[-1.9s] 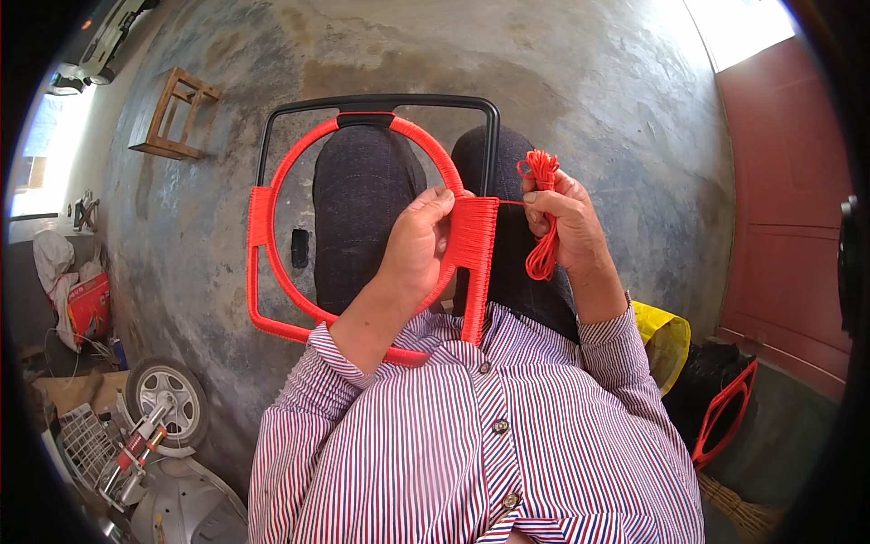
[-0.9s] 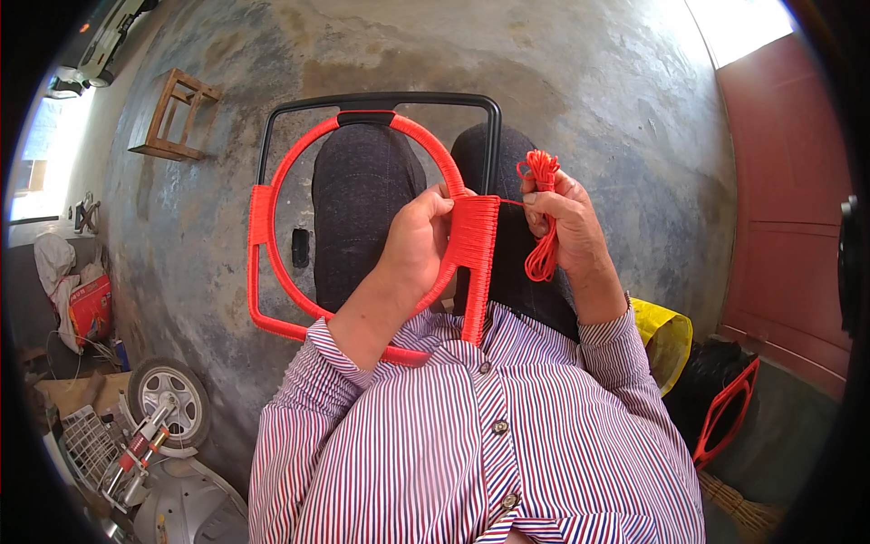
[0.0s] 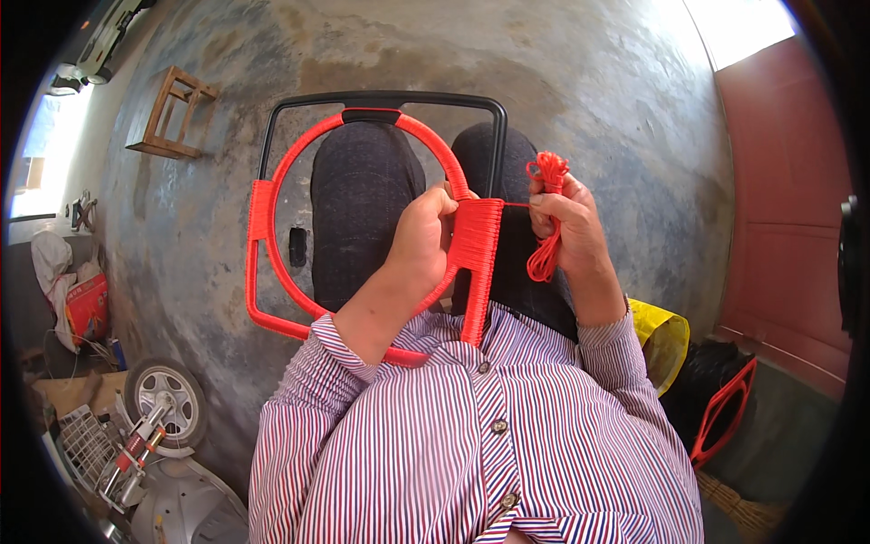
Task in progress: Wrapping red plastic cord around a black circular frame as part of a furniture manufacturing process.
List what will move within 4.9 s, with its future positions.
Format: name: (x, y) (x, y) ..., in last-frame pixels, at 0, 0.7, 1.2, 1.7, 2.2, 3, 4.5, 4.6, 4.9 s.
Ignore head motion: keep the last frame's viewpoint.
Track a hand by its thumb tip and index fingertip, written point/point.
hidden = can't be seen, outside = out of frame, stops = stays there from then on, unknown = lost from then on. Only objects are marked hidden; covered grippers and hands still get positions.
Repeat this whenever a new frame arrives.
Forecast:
bundle of red plastic cord: (548, 215) (571, 217) (687, 223) (552, 213) (597, 227) (656, 244) (485, 172) (493, 177) (558, 213)
left hand: (455, 203)/(472, 195) (456, 206)/(479, 197) (491, 208)/(502, 211) (482, 206)/(493, 211) (487, 214)/(489, 208) (476, 202)/(485, 205) (478, 217)/(484, 195) (476, 215)/(480, 186) (435, 185)/(434, 172)
right hand: (537, 199)/(536, 184) (567, 208)/(564, 184) (702, 191)/(695, 188) (532, 203)/(522, 190) (587, 205)/(585, 197) (683, 219)/(677, 218) (484, 203)/(478, 174) (490, 202)/(486, 174) (579, 216)/(581, 215)

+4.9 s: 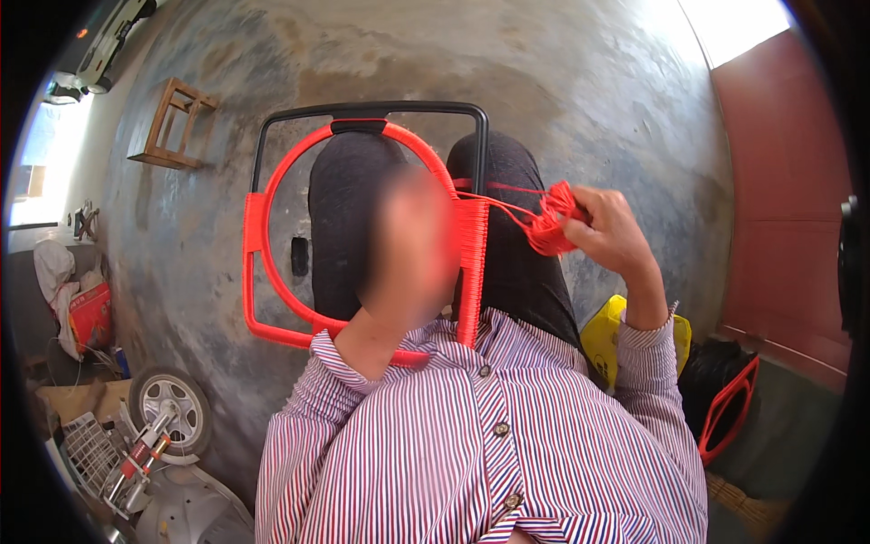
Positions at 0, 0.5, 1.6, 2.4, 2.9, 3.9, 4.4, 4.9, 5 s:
bundle of red plastic cord: (555, 219) (633, 219) (598, 226) (592, 229) stops
left hand: (431, 196)/(431, 182) (427, 183)/(459, 174) (440, 200)/(462, 194) (448, 206)/(469, 195) stops
right hand: (576, 222)/(578, 221) (637, 186)/(631, 183) (604, 193)/(603, 208) (596, 195)/(595, 210) stops

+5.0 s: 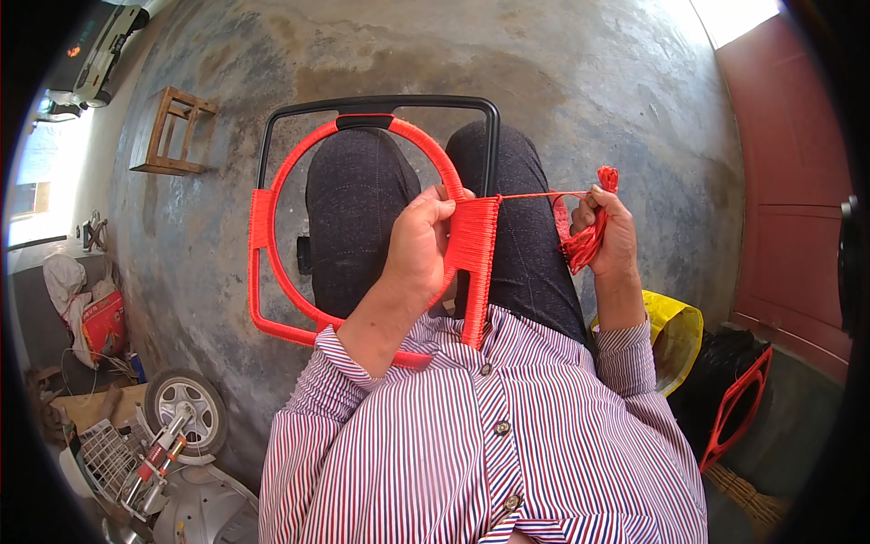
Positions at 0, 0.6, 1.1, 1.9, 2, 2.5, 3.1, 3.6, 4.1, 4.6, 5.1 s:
bundle of red plastic cord: (594, 222) (591, 215) (554, 205) (534, 208) (534, 207) (531, 210) (531, 211) (536, 224) (596, 208) (558, 181) (501, 169)
left hand: (449, 203)/(468, 191) (452, 201)/(465, 192) (451, 203)/(467, 192) (447, 206)/(464, 190) (447, 204)/(464, 190) (445, 204)/(466, 189) (449, 205)/(467, 187) (440, 213)/(457, 190) (448, 190)/(465, 188) (448, 209)/(462, 201) (435, 208)/(459, 169)
right hand: (598, 188)/(596, 202) (599, 180)/(598, 193) (538, 187)/(530, 171) (514, 190)/(517, 198) (514, 190)/(517, 198) (510, 192)/(511, 196) (510, 193)/(511, 199) (511, 213)/(516, 220) (595, 181)/(579, 164) (552, 164)/(547, 153) (493, 142)/(498, 119)

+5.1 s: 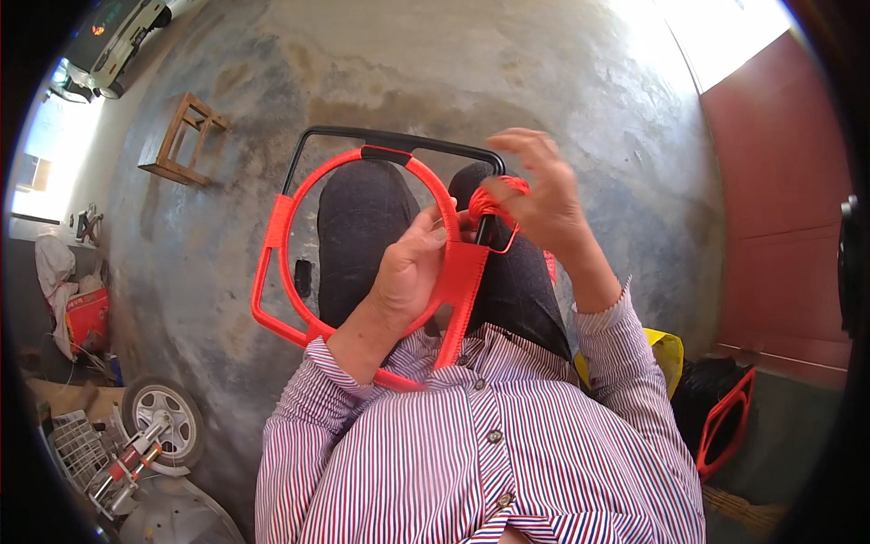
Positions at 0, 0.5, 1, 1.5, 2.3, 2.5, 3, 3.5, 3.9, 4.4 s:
black frame with ring wrapped in red cord: (372, 252) (374, 252) (376, 249) (373, 250) (377, 256) (350, 249) (128, 327) (149, 387) (180, 368) (280, 329)
bundle of red plastic cord: (500, 201) (473, 195) (518, 214) (660, 268) (591, 269) (587, 268) (548, 344) (549, 360) (536, 364) (396, 359)
left hand: (443, 230)/(464, 201) (434, 213)/(476, 214) (453, 218)/(483, 226) (472, 237)/(476, 238) (453, 218)/(467, 231) (383, 186)/(421, 208) (85, 419)/(150, 355) (95, 461)/(166, 427) (91, 427)/(179, 408) (152, 354)/(306, 285)
right hand: (495, 178)/(500, 158) (504, 238)/(512, 233) (535, 227)/(543, 228) (662, 241)/(652, 210) (567, 260)/(567, 250) (568, 250)/(564, 242) (522, 349)/(518, 338) (523, 368)/(518, 353) (510, 373)/(509, 357) (361, 422)/(363, 395)

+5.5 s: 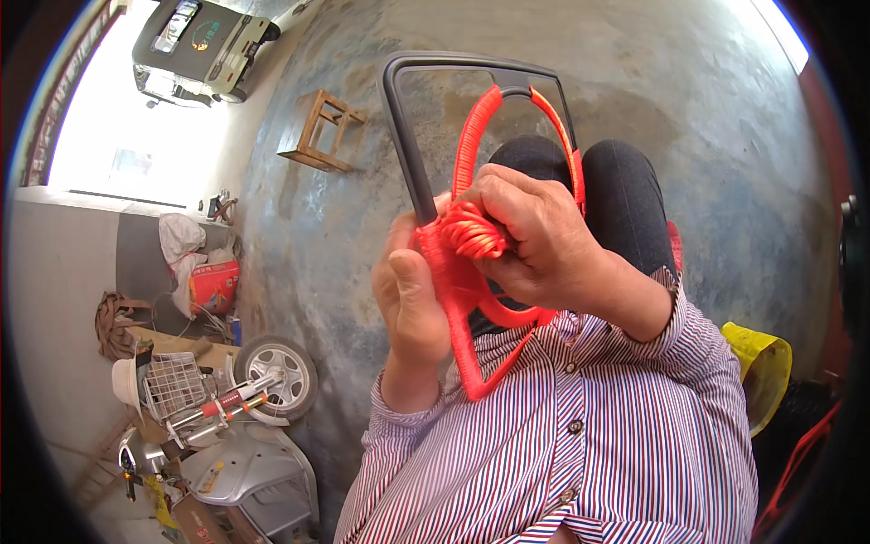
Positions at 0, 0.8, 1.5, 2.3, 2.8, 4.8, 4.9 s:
bundle of red plastic cord: (473, 234) (528, 231) (495, 277) (488, 299) (506, 277) (499, 294) (499, 294)
left hand: (389, 255)/(443, 198) (429, 232)/(428, 224) (429, 237)/(433, 227) (420, 255)/(427, 249) (411, 262)/(423, 253) (423, 238)/(420, 262) (423, 237)/(421, 263)
right hand: (467, 253)/(465, 215) (491, 246)/(484, 228) (487, 288)/(459, 235) (483, 305)/(455, 257) (487, 289)/(476, 248) (485, 294)/(461, 241) (484, 295)/(460, 241)

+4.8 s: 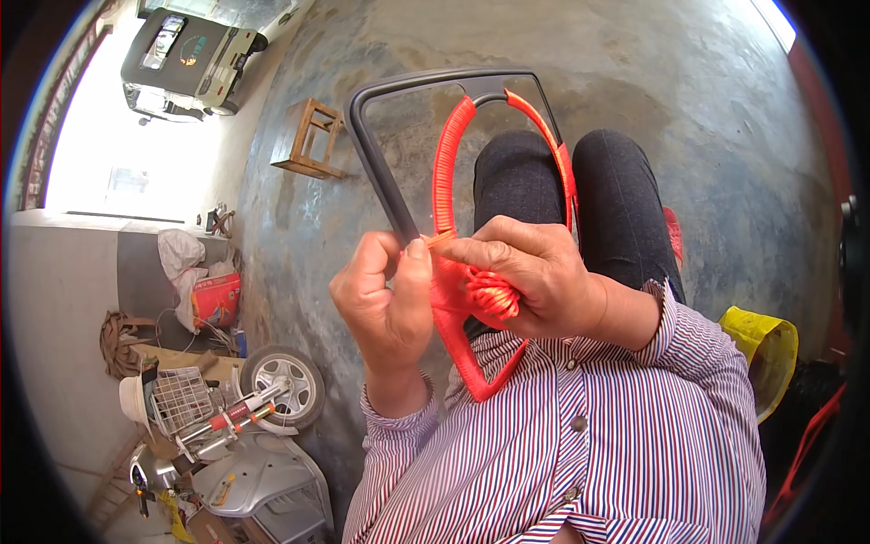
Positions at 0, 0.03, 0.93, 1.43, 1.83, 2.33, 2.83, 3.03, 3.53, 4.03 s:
bundle of red plastic cord: (491, 294) (491, 293) (490, 274) (501, 266) (503, 246) (515, 250) (510, 262) (510, 267) (514, 273) (520, 276)
left hand: (411, 241)/(410, 266) (411, 240)/(411, 266) (427, 255)/(412, 271) (414, 257)/(412, 277) (404, 266)/(415, 275) (419, 259)/(420, 264) (407, 262)/(413, 258) (399, 264)/(409, 248) (401, 253)/(443, 208) (410, 261)/(458, 205)
right hand: (477, 294)/(448, 242) (477, 295)/(447, 242) (475, 290)/(452, 247) (472, 277)/(464, 250) (456, 229)/(457, 246) (472, 228)/(473, 237) (469, 252)/(466, 257) (470, 258)/(467, 264) (474, 265)/(464, 271) (480, 268)/(468, 271)

